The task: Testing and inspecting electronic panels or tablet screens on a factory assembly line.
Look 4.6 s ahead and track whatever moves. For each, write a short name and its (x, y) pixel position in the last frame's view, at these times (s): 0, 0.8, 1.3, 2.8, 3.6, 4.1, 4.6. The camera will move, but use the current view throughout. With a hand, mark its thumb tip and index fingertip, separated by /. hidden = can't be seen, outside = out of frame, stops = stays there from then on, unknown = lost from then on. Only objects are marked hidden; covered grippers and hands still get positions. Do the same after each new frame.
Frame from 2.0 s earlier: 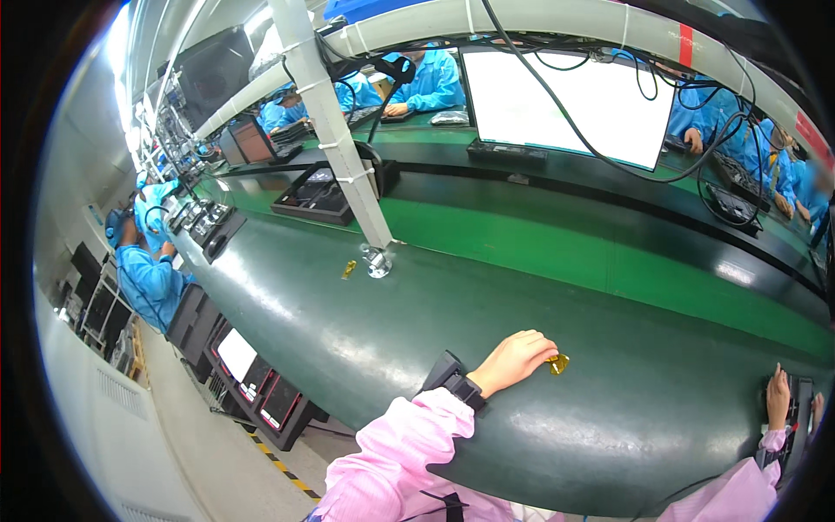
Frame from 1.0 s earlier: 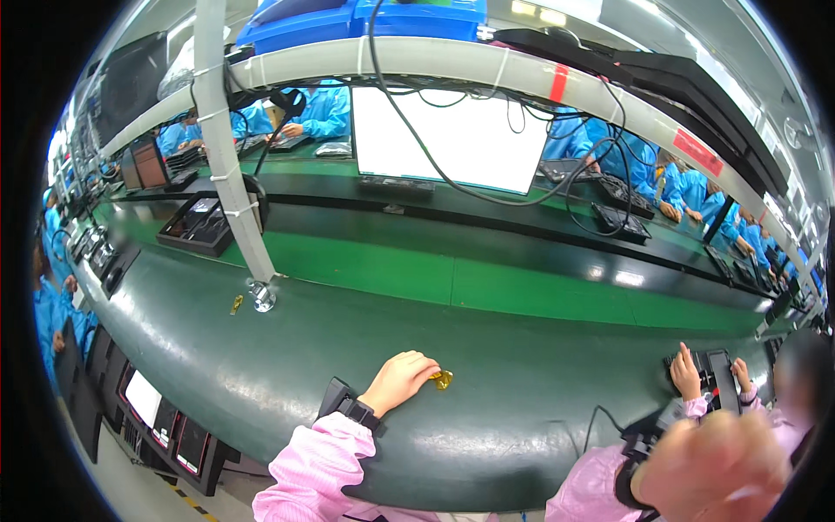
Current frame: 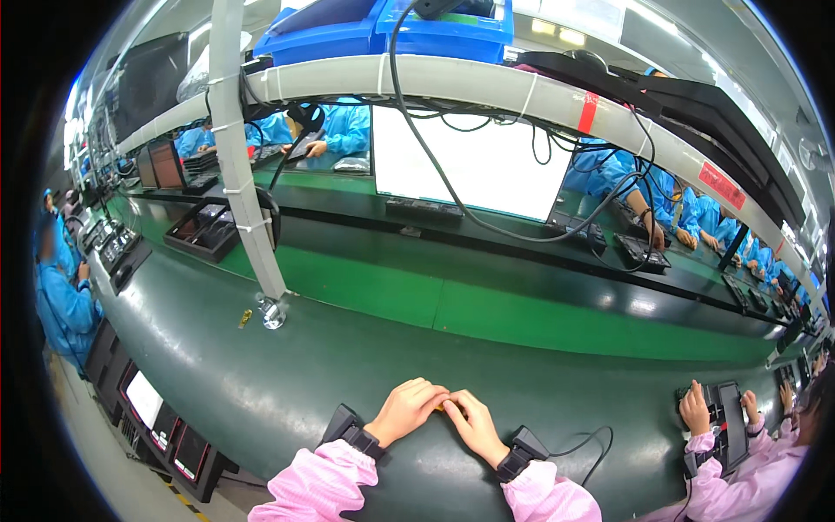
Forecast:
small piece of amber tape: hidden (441, 415) (446, 417) (454, 403) (463, 405) hidden hidden
right hand: (445, 407)/(445, 402) (445, 409)/(446, 414) (438, 416)/(447, 419) (457, 402)/(457, 397) (455, 403)/(457, 392) (456, 405)/(459, 390) (451, 406)/(450, 401)

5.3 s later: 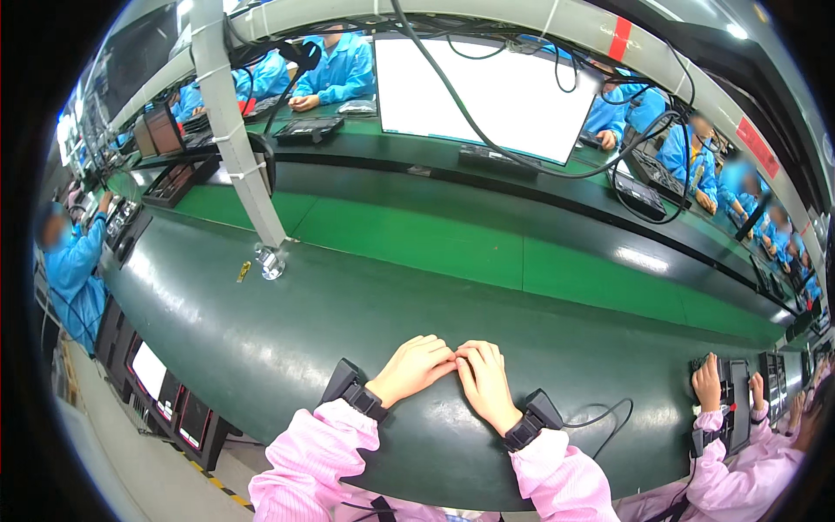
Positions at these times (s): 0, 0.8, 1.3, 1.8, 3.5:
right hand: (458, 363)/(459, 356) (404, 434)/(384, 416) (424, 404)/(418, 390) (460, 366)/(460, 341) unknown

